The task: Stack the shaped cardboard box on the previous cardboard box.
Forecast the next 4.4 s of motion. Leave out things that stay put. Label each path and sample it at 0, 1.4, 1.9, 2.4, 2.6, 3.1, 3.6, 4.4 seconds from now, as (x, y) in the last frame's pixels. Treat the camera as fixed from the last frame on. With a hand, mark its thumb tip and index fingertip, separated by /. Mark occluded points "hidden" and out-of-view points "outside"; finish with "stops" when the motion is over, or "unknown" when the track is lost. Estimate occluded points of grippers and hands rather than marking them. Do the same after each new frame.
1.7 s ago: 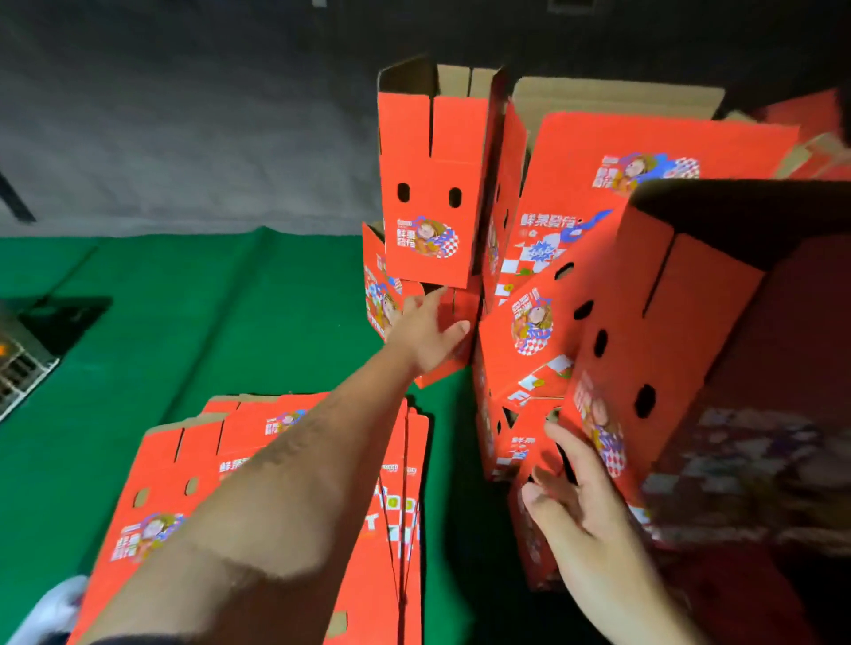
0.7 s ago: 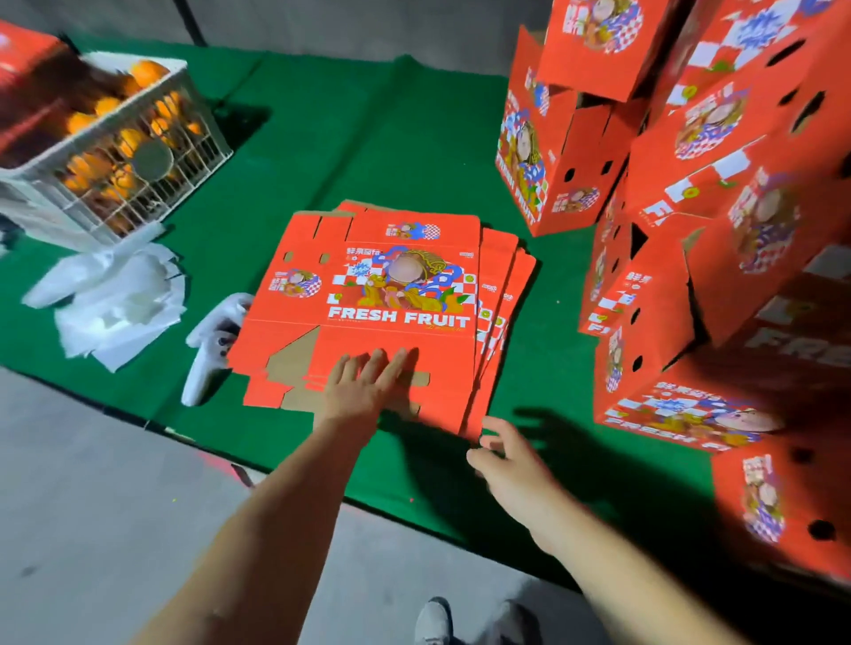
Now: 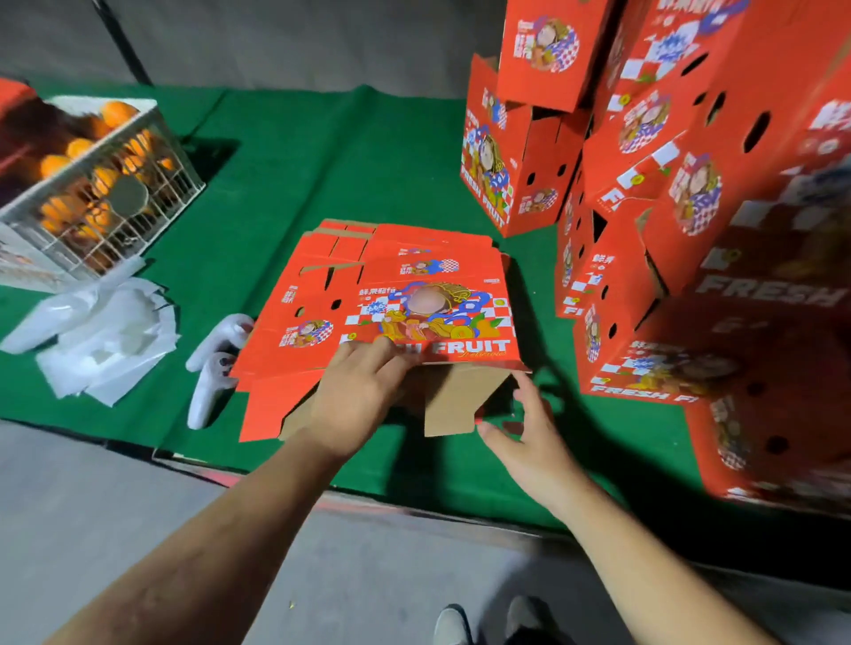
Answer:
red cardboard fruit box: (392, 332) (552, 351) (548, 376) (601, 417) (602, 422) (618, 416) (593, 423) (573, 443)
left hand: (400, 377)/(411, 353) (471, 304)/(455, 273) (380, 310)/(371, 279) (440, 424)/(459, 423) (459, 414)/(475, 395) (504, 413)/(435, 335) (467, 389)/(453, 355) (472, 415)/(435, 338)
right hand: (482, 427)/(502, 372) (572, 422)/(583, 346) (674, 425)/(631, 351) (666, 453)/(642, 391) (649, 467)/(648, 407) (745, 408)/(714, 390) (708, 434)/(751, 335) (463, 392)/(520, 400)

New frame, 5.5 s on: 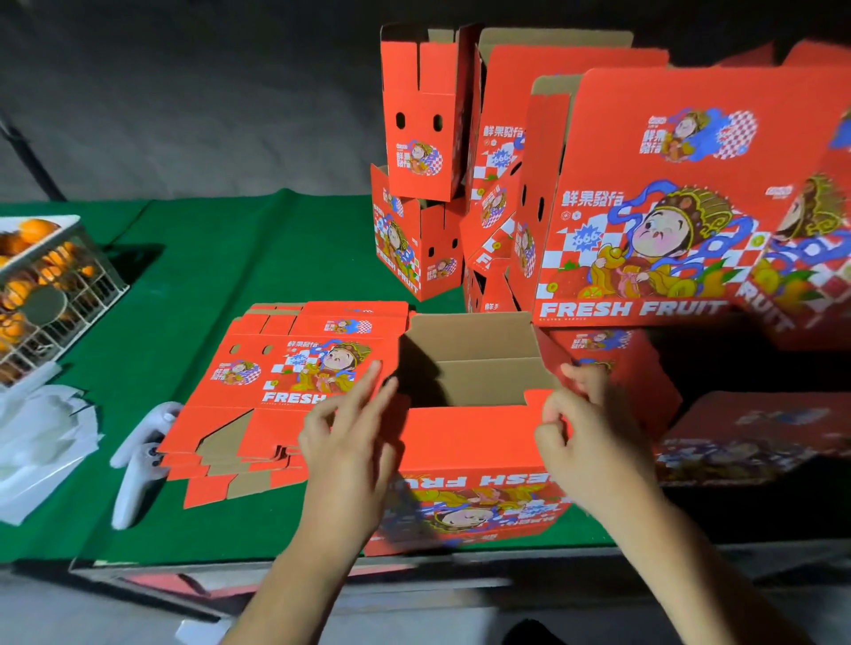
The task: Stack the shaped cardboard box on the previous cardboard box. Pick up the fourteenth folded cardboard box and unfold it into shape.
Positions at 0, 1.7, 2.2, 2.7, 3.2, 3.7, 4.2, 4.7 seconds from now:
red cardboard fruit box: (472, 439) (451, 436) (396, 332) (488, 127) outside outside (600, 18) (600, 18)
left hand: (380, 445)/(393, 377) (297, 362)/(299, 363) (310, 402)/(287, 350) (397, 276)/(326, 196) (543, 36)/outside (603, 31)/outside (526, 182)/(533, 158) (364, 445)/(358, 425)

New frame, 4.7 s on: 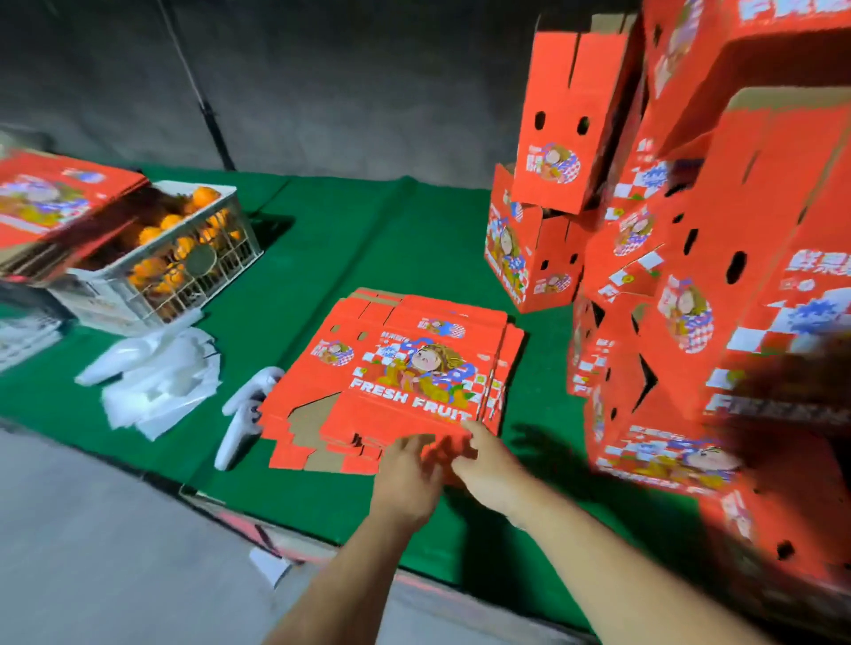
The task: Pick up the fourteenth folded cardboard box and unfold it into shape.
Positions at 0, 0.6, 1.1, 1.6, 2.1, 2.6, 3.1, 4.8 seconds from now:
red cardboard fruit box: (386, 379) (375, 376) (400, 404) (414, 468) (434, 427) (513, 508) (600, 493) (694, 557)
left hand: (437, 464)/(435, 441) (389, 474)/(382, 441) (367, 480)/(375, 441) (392, 395)/(377, 409) (352, 353)/(371, 342) (453, 414)/(444, 374) (487, 417)/(492, 383) (542, 486)/(522, 491)
right hand: (455, 467)/(454, 425) (453, 448)/(459, 462) (536, 487)/(533, 477) (540, 443)/(550, 413) (592, 455)/(607, 424) (550, 578)/(547, 503) (627, 582)/(618, 526) outside/(779, 431)

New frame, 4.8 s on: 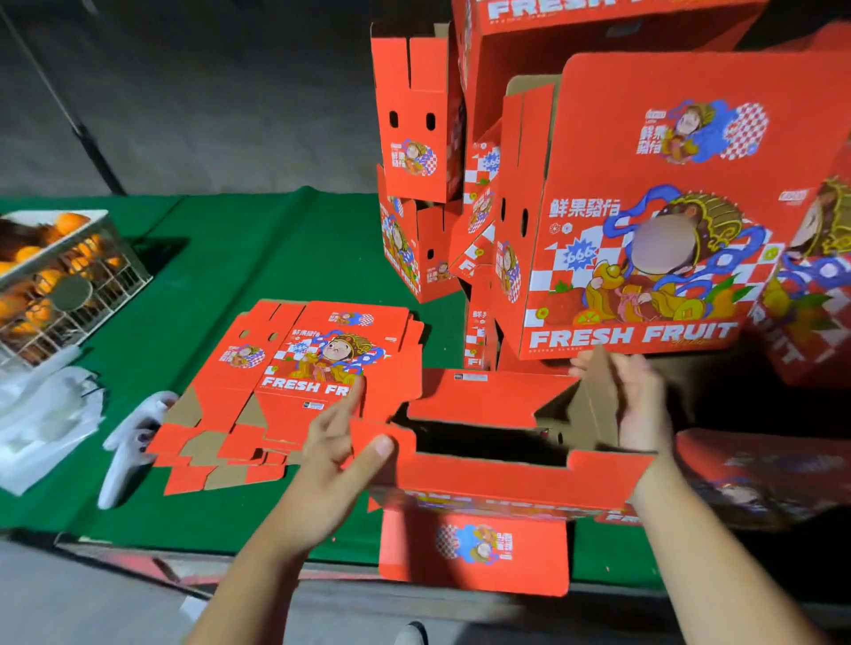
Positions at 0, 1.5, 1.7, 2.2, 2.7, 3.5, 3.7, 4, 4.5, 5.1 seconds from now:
red cardboard fruit box: (492, 459) (502, 461) (502, 443) (517, 454) (515, 477) (476, 513) (496, 523) (432, 480) (311, 348) (328, 211)
left hand: (384, 435)/(388, 450) (425, 445)/(398, 391) (411, 465)/(427, 422) (451, 401)/(442, 337) (472, 443)/(416, 380) (377, 421)/(387, 439) (424, 483)/(423, 497) (333, 500)/(333, 461) (262, 408)/(257, 373) (352, 298)/(351, 272)
right hand: (626, 353)/(581, 355) (539, 451)/(555, 381) (541, 435)/(568, 358) (612, 459)/(704, 415) (560, 457)/(589, 408) (532, 415)/(547, 403) (519, 507)/(532, 455) (505, 455)/(502, 454) (378, 391)/(399, 359) (362, 308)/(368, 282)

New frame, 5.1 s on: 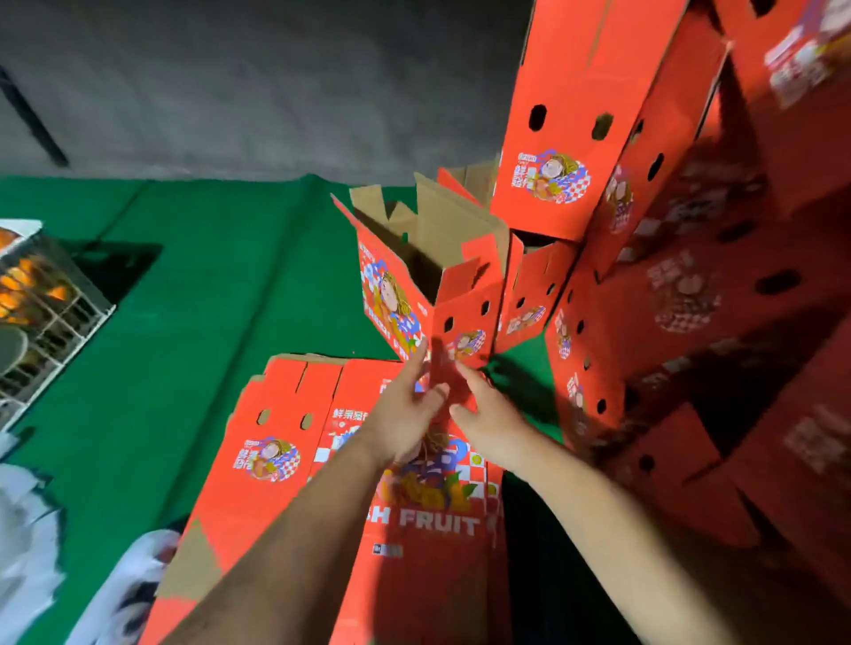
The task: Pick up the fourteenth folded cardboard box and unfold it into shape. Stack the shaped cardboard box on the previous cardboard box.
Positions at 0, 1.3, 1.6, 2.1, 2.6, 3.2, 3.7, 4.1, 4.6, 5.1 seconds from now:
red cardboard fruit box: (425, 279) (453, 339) stops
red cardboard fruit box: (319, 485) outside outside outside outside outside outside outside outside outside
left hand: (439, 393)/(431, 347) outside outside outside outside outside outside outside outside outside
right hand: (456, 408)/(455, 361) outside outside outside outside outside outside outside outside outside

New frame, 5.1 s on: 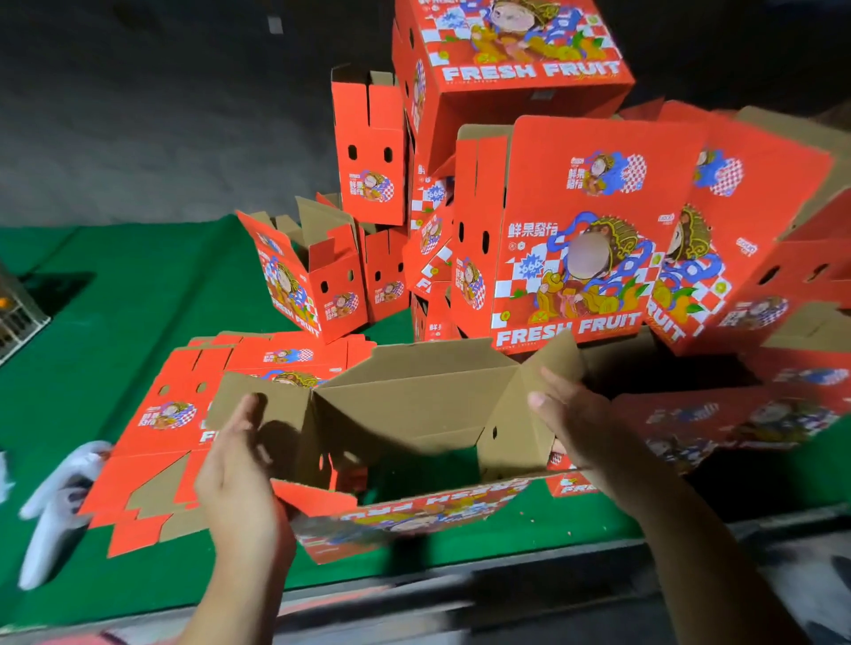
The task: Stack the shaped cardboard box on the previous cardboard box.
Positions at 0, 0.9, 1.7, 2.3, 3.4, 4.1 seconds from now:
red cardboard fruit box: (412, 439) (427, 442) (417, 452) (413, 452) (418, 469) (289, 379)
left hand: (249, 417)/(259, 400) (344, 406)/(313, 349) (394, 378)/(390, 358) (398, 399)/(377, 343) (336, 361)/(339, 386) (155, 409)/(139, 317)
right hand: (523, 391)/(522, 374) (497, 410)/(523, 353) (499, 429)/(490, 378) (487, 437)/(471, 415) (465, 401)/(502, 363) (399, 343)/(435, 319)

